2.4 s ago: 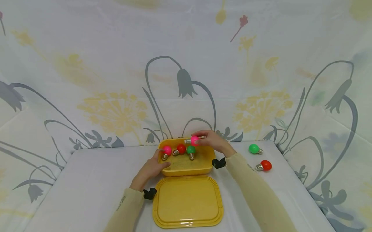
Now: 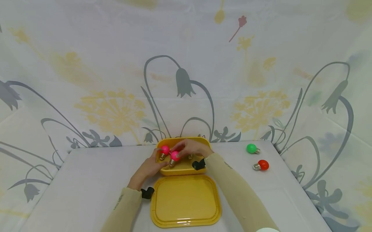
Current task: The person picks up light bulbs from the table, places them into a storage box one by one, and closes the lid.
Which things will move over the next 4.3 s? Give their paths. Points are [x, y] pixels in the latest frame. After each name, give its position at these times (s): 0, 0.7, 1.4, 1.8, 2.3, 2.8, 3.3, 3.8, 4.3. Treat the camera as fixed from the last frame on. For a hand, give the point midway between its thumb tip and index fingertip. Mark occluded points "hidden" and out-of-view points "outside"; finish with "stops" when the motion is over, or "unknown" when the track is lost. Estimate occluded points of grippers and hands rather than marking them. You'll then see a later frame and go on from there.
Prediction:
pink light bulb: [175, 157] [172, 160] [172, 161] [172, 162] [171, 163] [173, 163] [172, 163] [165, 163] [164, 163]
right hand: [175, 154] [172, 157] [172, 159] [172, 159] [172, 160] [172, 159] [171, 156] [174, 153] [187, 146]

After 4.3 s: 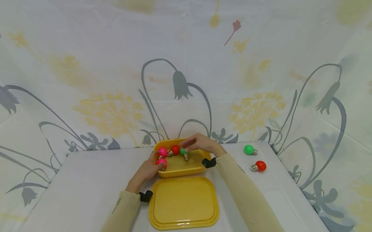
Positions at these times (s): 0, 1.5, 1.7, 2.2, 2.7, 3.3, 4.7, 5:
right hand: [185, 147] [254, 151] [259, 154] [260, 161] stops

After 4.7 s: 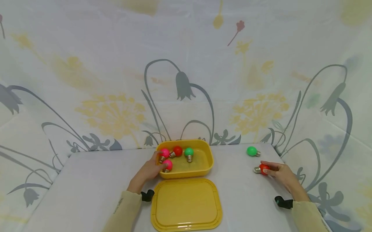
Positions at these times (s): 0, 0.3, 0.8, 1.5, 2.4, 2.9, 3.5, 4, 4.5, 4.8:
pink light bulb: [167, 166] [168, 166] [170, 167] [175, 169] stops
red light bulb: [262, 169] [263, 169] [263, 169] [263, 169] [257, 168] [250, 169] [242, 169] [236, 166] [232, 162] [229, 160]
right hand: [262, 166] [262, 165] [263, 167] [263, 168] [256, 166] [250, 168] [242, 167] [237, 164] [233, 161] [230, 159]

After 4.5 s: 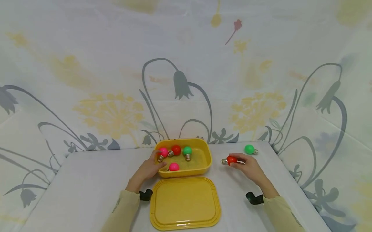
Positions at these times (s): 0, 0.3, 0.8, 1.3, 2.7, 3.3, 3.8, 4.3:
red light bulb: [230, 160] [227, 158] [223, 154] [217, 149] [203, 141] [197, 142] [191, 144] [187, 147]
right hand: [231, 159] [228, 157] [223, 153] [218, 147] [203, 140] [199, 140] [193, 141] [189, 144]

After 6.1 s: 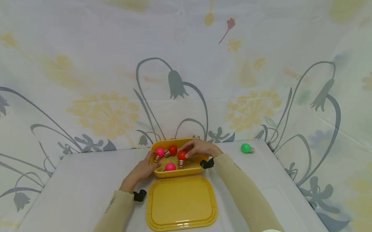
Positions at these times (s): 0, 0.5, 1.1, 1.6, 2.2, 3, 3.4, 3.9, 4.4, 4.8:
red light bulb: [182, 157] [182, 158] [182, 159] [182, 161] [184, 165] stops

